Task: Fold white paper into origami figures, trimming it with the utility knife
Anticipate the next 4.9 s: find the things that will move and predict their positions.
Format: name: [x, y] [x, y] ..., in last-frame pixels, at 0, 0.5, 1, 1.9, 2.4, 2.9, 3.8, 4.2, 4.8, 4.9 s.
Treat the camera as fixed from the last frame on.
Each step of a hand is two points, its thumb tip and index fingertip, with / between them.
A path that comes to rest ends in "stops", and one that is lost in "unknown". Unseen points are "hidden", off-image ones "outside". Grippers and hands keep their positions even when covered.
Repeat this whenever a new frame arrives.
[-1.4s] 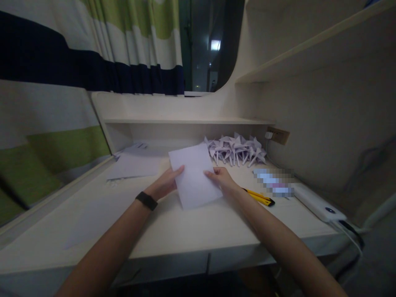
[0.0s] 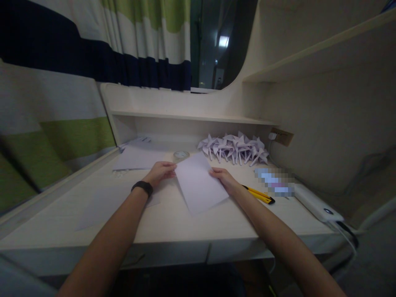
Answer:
white paper sheet with diagonal fold: [200, 183] [201, 183] [198, 181] [201, 184] [204, 188] [203, 191] [203, 185] [194, 170] stops
left hand: [179, 167]/[176, 168] [178, 168]/[178, 165] [187, 164]/[188, 168] [197, 173]/[195, 166] [199, 173]/[201, 166] [201, 175]/[203, 166] [201, 167]/[201, 158] [188, 160]/[189, 152] [190, 162]/[193, 154] [190, 162]/[193, 154]
right hand: [209, 174]/[205, 172] [209, 175]/[206, 168] [209, 176]/[202, 170] [201, 176]/[204, 166] [205, 172]/[204, 171] [204, 170]/[206, 169] [208, 153]/[210, 161] [191, 136]/[191, 137] [200, 140]/[199, 143] [200, 140]/[200, 141]

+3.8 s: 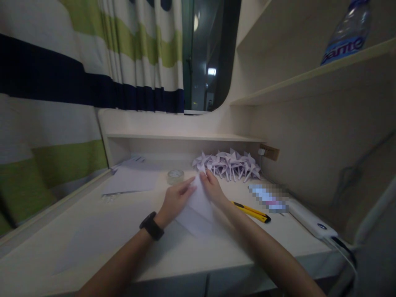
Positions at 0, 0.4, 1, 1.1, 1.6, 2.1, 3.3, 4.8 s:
white paper sheet with diagonal fold: [197, 206] [188, 191] [190, 192] [189, 192] [189, 193] [190, 193] [191, 196] [194, 199]
left hand: [195, 188]/[195, 178] [182, 181]/[183, 172] [184, 183]/[187, 175] stops
right hand: [201, 173]/[204, 181] [184, 159]/[185, 159] [193, 161]/[192, 164] [193, 162]/[193, 161] [194, 161]/[195, 161] [195, 160]/[195, 161] [196, 158]/[197, 161] [191, 164]/[193, 169]

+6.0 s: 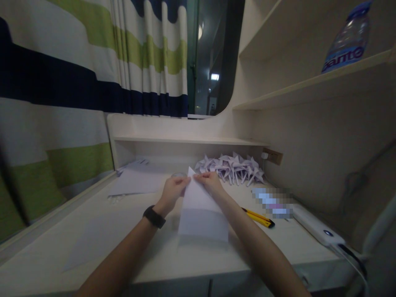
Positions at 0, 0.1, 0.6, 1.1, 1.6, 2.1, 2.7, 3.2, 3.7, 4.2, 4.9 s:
white paper sheet with diagonal fold: [202, 213] [201, 216] [197, 220] [186, 223] [181, 221] [180, 220] [176, 217] [173, 214] [175, 209] [185, 207] [188, 205]
left hand: [192, 179]/[191, 185] [190, 181]/[190, 186] [188, 178]/[186, 187] [184, 177]/[181, 187] [182, 177]/[179, 187] [180, 180]/[177, 189] [176, 178]/[173, 188] [172, 177]/[169, 185] [167, 175]/[164, 185] [176, 177]/[175, 187] [187, 188]/[186, 183]
right hand: [194, 176]/[196, 183] [193, 177]/[196, 184] [186, 183]/[193, 191] [183, 187]/[188, 196] [180, 191]/[187, 199] [179, 194]/[186, 203] [179, 203]/[188, 207] [183, 211]/[190, 213] [200, 210]/[204, 211] [188, 194]/[192, 197] [192, 188]/[192, 189]

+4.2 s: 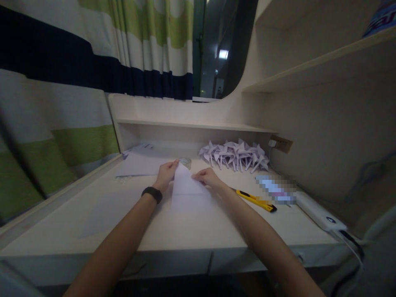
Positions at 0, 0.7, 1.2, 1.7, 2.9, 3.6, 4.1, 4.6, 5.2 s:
white paper sheet with diagonal fold: [189, 189] [192, 188] [193, 194] [194, 197] [194, 195] [196, 196] [193, 202] [188, 198] [183, 194]
left hand: [180, 161]/[179, 171] [191, 172]/[190, 167] [193, 173]/[196, 167] [195, 173]/[197, 168] [192, 172]/[195, 167] [192, 168]/[191, 169] [189, 169]/[187, 174] [184, 166]/[182, 173] [180, 163]/[175, 171]
right hand: [192, 177]/[196, 181] [196, 172]/[196, 173] [199, 169]/[200, 170] [201, 168]/[203, 167] unknown

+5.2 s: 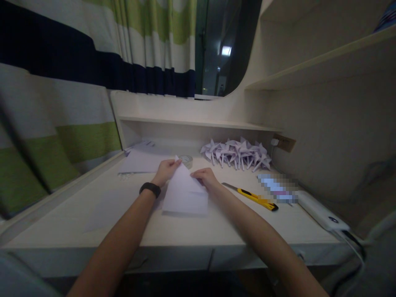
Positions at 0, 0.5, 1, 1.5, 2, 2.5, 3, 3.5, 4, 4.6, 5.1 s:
white paper sheet with diagonal fold: [184, 191] [178, 184] [181, 183] [191, 189] [193, 177] [195, 180] [195, 180] [191, 176] [190, 175] [187, 174] [185, 172]
left hand: [181, 161]/[177, 169] [172, 157]/[167, 166] [173, 158]/[169, 166] [185, 161]/[183, 168] [187, 167]/[186, 166] [188, 169]/[191, 164] [187, 167]/[189, 160] [184, 164]/[186, 157] [182, 163]/[185, 156] [179, 162]/[181, 155] [177, 161]/[178, 155]
right hand: [192, 176]/[196, 179] [196, 179]/[197, 181] [204, 180]/[201, 182] [192, 177]/[197, 182] [198, 169]/[201, 174] [198, 171]/[198, 172] [198, 170]/[199, 172] [196, 174]/[198, 175] [195, 175]/[200, 178] [194, 178]/[200, 180] [192, 178]/[199, 182]

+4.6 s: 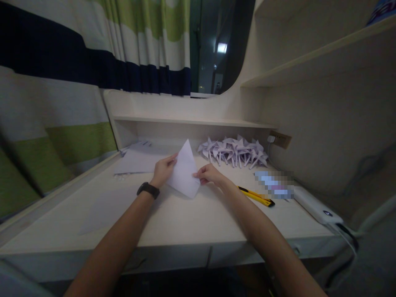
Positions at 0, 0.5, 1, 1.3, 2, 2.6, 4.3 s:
white paper sheet with diagonal fold: [184, 172] [182, 171] [180, 168] [180, 167] [188, 178] [191, 189] [206, 193]
left hand: [176, 161]/[177, 154] [174, 160]/[174, 154] [173, 159]/[172, 153] [172, 159]/[171, 153] [183, 165]/[183, 160] [189, 173]/[191, 168] unknown
right hand: [192, 176]/[198, 179] [190, 177]/[196, 180] [191, 174]/[196, 180] [192, 172]/[198, 180] [193, 166]/[198, 173] [197, 166]/[199, 169] [196, 166]/[199, 169]

